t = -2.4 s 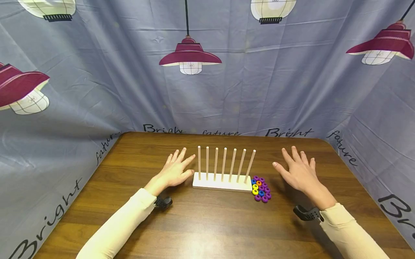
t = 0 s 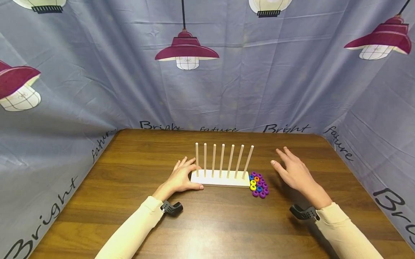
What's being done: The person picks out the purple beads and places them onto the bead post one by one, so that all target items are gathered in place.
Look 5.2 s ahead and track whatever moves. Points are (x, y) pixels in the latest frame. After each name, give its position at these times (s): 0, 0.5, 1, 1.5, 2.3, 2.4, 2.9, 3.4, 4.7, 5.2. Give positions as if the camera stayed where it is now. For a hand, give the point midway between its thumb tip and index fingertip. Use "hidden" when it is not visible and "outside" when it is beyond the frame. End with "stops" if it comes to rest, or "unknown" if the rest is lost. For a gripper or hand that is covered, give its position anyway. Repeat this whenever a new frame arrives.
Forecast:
purple bead: (259, 176) (259, 176) (259, 176) (259, 176) (259, 176) (259, 175) (260, 175) (260, 152) (213, 133) (203, 140)
right hand: (280, 155) (271, 160) (266, 170) (263, 175) (264, 177) (264, 177) (264, 175) (265, 152) (218, 134) (208, 140)

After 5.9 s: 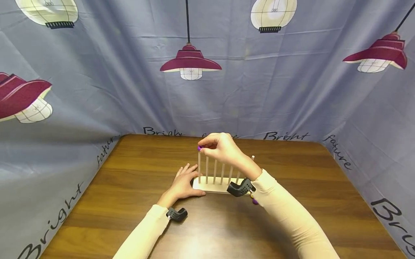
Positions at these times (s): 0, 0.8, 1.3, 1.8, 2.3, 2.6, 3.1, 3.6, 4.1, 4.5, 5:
purple bead: (200, 148) (199, 150) (199, 150) (199, 153) (199, 154) (199, 155) (199, 182) stops
right hand: (203, 149) (204, 150) (203, 151) (202, 153) (203, 155) (203, 155) (203, 154) (204, 154) (205, 151) (229, 143) (270, 152)

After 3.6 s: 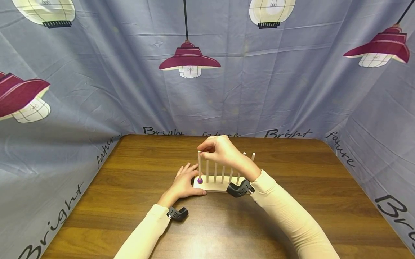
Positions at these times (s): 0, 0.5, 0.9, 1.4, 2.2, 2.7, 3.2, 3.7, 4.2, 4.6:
right hand: (203, 152) (204, 149) (228, 140) (271, 149) (266, 168) (266, 170) (267, 172) (266, 172) (263, 174) (262, 177)

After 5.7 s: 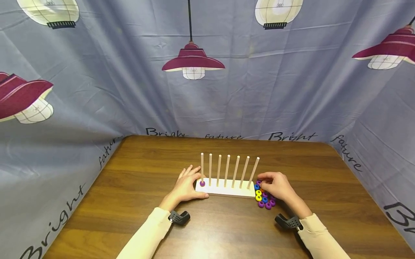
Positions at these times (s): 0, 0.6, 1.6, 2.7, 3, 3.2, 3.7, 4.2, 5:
purple bead: (259, 181) (259, 182) (259, 182) (261, 157) (254, 147) (248, 140) (229, 136) (214, 137) (205, 148)
right hand: (265, 183) (264, 184) (264, 184) (265, 159) (258, 148) (251, 141) (232, 137) (217, 139) (207, 149)

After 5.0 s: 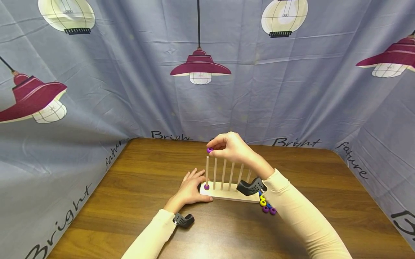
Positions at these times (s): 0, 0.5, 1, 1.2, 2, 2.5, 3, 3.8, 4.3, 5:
purple bead: (210, 150) (208, 153) (208, 155) (208, 156) (207, 158) (208, 159) (207, 184) stops
right hand: (213, 151) (211, 155) (211, 157) (211, 158) (211, 160) (211, 160) (211, 159) (212, 157) (233, 146) (264, 153)

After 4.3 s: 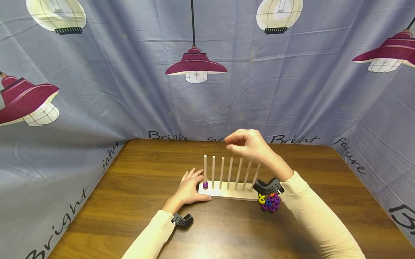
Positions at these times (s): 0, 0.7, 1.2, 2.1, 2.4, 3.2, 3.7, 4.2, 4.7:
right hand: (230, 145) (261, 152) (272, 166) (284, 189) (283, 192) (283, 194) stops

